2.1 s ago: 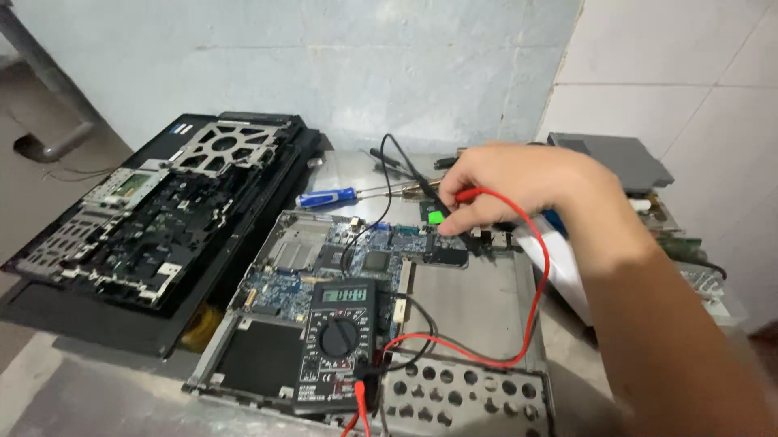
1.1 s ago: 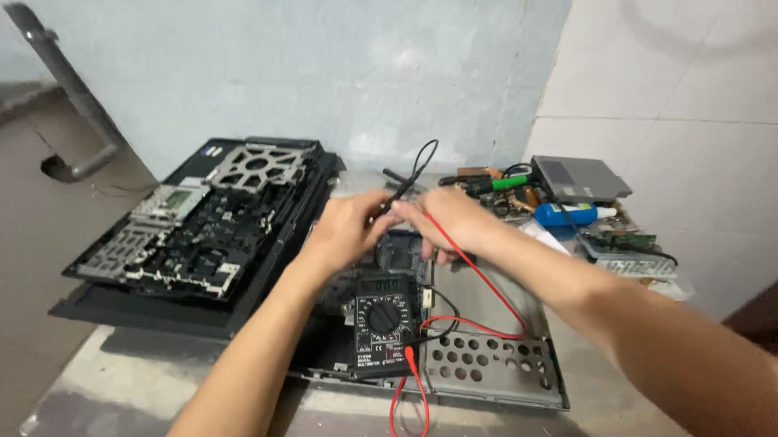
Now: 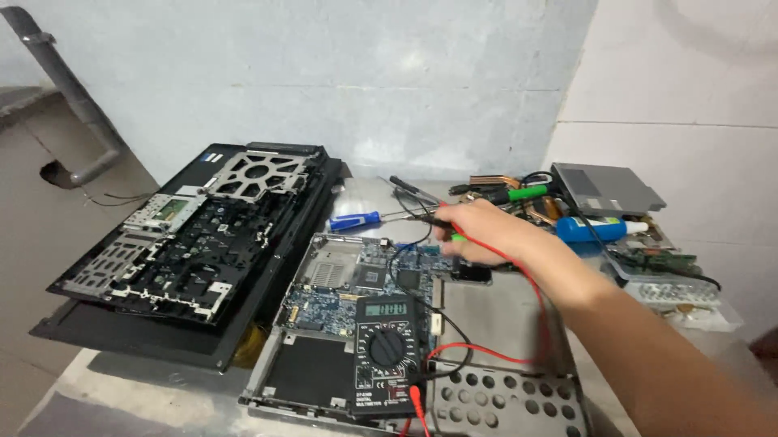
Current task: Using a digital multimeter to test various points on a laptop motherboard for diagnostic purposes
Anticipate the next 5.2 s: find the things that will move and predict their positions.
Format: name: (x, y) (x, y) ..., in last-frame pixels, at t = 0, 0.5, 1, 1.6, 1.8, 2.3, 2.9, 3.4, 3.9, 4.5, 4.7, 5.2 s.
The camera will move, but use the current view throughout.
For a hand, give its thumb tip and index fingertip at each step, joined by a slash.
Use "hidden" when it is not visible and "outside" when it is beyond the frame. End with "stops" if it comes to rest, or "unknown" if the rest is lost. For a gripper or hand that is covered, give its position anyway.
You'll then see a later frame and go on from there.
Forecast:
red test probe: (452, 226) (441, 234) (443, 235) (440, 234) (437, 231) (443, 234) (457, 235) (427, 184) (421, 237) (423, 252) stops
black test probe: (438, 223) (427, 240) (432, 241) (429, 240) (426, 239) (434, 240) (445, 240) (431, 202) (345, 214) (369, 232) stops
left hand: (401, 245)/(404, 213) (413, 319)/(404, 277) (334, 287)/(349, 266) (337, 235)/(342, 230) (340, 221)/(343, 220) (336, 226)/(342, 228) (349, 224)/(354, 228) (414, 244)/(411, 235) (370, 227)/(354, 205) (387, 240)/(382, 237) (390, 244)/(382, 239) (386, 247)/(380, 240)
right hand: (445, 251)/(443, 239) (441, 270)/(417, 240) (449, 275)/(411, 238) (439, 277)/(414, 247) (439, 275)/(415, 244) (438, 284)/(419, 253) (440, 279)/(427, 248) (431, 163)/(406, 194) (421, 196)/(403, 236) (395, 253)/(415, 261) stops

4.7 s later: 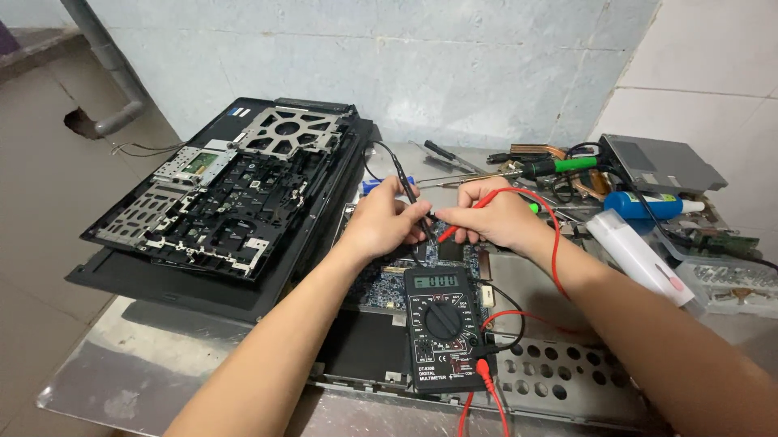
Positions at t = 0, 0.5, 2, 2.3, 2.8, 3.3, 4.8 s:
red test probe: (466, 216) (465, 217) (478, 210) stops
left hand: (433, 206)/(423, 201) (430, 209)/(421, 201) (431, 201)/(421, 197) (437, 205)/(426, 202) (440, 214)/(439, 209) stops
right hand: (439, 216)/(460, 223) (440, 217)/(459, 224) (454, 200)/(469, 213) (467, 202)/(474, 214) (462, 207)/(472, 218) stops

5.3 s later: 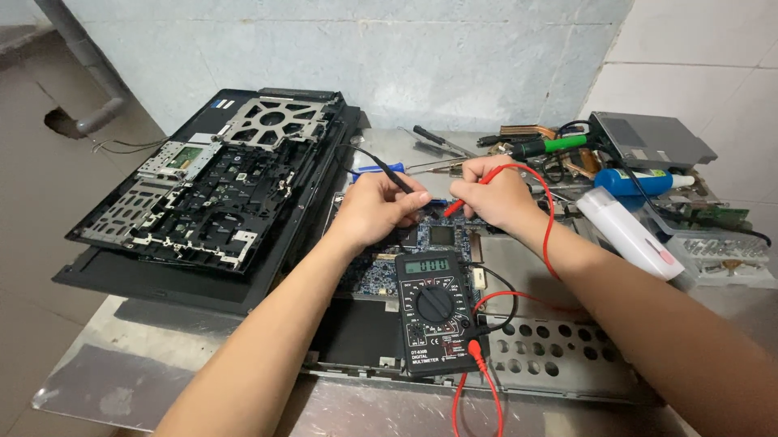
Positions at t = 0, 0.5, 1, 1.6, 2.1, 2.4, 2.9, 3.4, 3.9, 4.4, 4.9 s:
black digital multimeter: (435, 311) (435, 311) (435, 311) (435, 311) (435, 311) (435, 311) (435, 311) (435, 311) (434, 311) (436, 306) (454, 177)
red test probe: (469, 193) (469, 193) (469, 193) (469, 192) (469, 192) (469, 192) (469, 193) (472, 192) (455, 217) (449, 225) (506, 99)
black test probe: (399, 182) (399, 182) (400, 182) (399, 181) (400, 181) (400, 180) (402, 182) (414, 214) (370, 170) (362, 152) (377, 165)
left hand: (430, 199)/(430, 195) (432, 201)/(431, 196) (431, 201)/(430, 196) (432, 201)/(429, 196) (430, 200)/(428, 196) (431, 202)/(430, 197) (432, 202)/(430, 198) (432, 237)/(440, 243) (423, 173)/(419, 185) (406, 139)/(408, 159) (412, 187)/(431, 133)
right hand: (451, 193)/(463, 203) (452, 194)/(464, 203) (451, 192)/(463, 202) (450, 193)/(464, 202) (451, 192)/(464, 202) (452, 193)/(465, 203) (450, 192)/(463, 202) (450, 219)/(449, 213) (456, 295)/(441, 245) (441, 303)/(441, 233) (449, 151)/(450, 103)

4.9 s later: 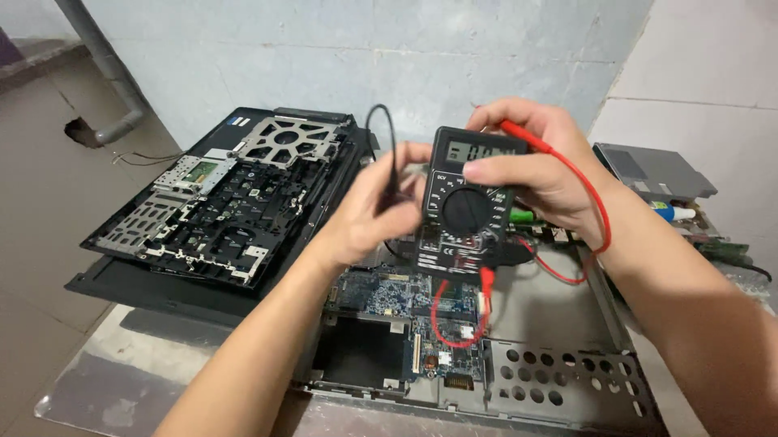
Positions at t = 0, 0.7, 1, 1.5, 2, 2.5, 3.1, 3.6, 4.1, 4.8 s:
black digital multimeter: (466, 203) (461, 201) (465, 192) (461, 193) (458, 198) (465, 206) (468, 206) (464, 209) (464, 205) (464, 222)
red test probe: (518, 132) (452, 138) (428, 141) (425, 156) (422, 170) hidden hidden hidden hidden hidden
black test probe: (393, 188) (389, 186) (397, 179) (438, 192) (435, 217) (451, 225) (443, 220) (439, 218) (443, 212) (437, 225)
left hand: (427, 212)/(445, 160) (438, 209)/(432, 129) (451, 202)/(433, 152) (459, 207)/(436, 205) (461, 209)/(435, 208) (467, 217)/(440, 220) (461, 218)/(436, 221) (460, 217)/(434, 226) (455, 220)/(435, 227) (454, 230)/(432, 229)
right hand: (463, 179)/(464, 133) (529, 172)/(416, 158) (505, 177)/(435, 169) (481, 156)/(426, 160) (513, 177)/(436, 158) (513, 182)/(444, 163) (495, 170)/(429, 162) (486, 170)/(422, 169) (485, 171)/(421, 174) (479, 172)/(418, 172)

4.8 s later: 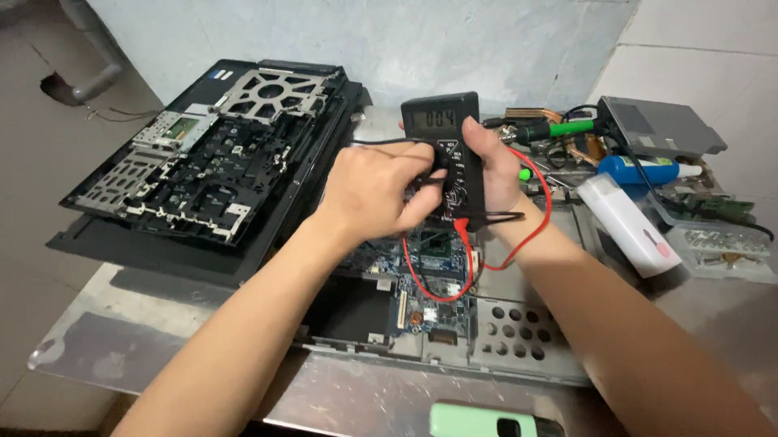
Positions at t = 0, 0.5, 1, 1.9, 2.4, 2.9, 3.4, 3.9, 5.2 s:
black digital multimeter: (445, 164) (441, 166) (436, 156) (446, 146) (463, 168) (462, 240) stops
red test probe: hidden hidden hidden hidden hidden (553, 139) (466, 162) (475, 158) (460, 170)
black test probe: (425, 177) (431, 171) (413, 160) (441, 150) (456, 145) (419, 137) (385, 130) (384, 143) (387, 155)
left hand: (443, 182)/(420, 182) (441, 182)/(422, 185) (431, 164)/(414, 174) (454, 130)/(431, 145) (482, 152)/(449, 169) (462, 161)/(458, 197) (358, 75)/(385, 117) (397, 141)/(385, 131) (407, 151)/(398, 152)
right hand: (471, 121)/(407, 122) (452, 128)/(428, 127) (447, 111)/(428, 138) (459, 104)/(443, 132) (507, 121)/(490, 164) (548, 92)/(507, 93) (467, 132)/(434, 152) (485, 121)/(446, 148) (441, 149)/(449, 177)

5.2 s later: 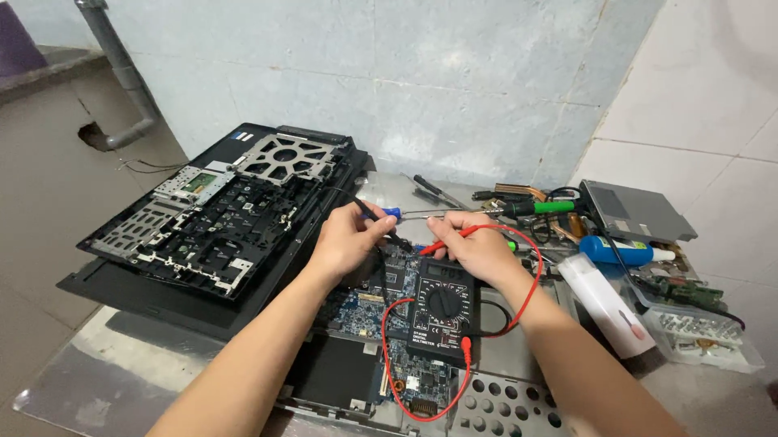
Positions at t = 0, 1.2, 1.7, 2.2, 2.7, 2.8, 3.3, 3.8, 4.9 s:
left hand: (397, 221)/(390, 221) (404, 239)/(396, 228) (403, 237)/(397, 227) (401, 229)/(398, 224) stops
right hand: (428, 223)/(434, 247) (445, 224)/(434, 230) (438, 227)/(431, 241) (436, 229)/(429, 243) (440, 227)/(429, 238) (440, 226)/(430, 238) (441, 222)/(430, 235) (440, 228)/(431, 239) (436, 228)/(427, 238)

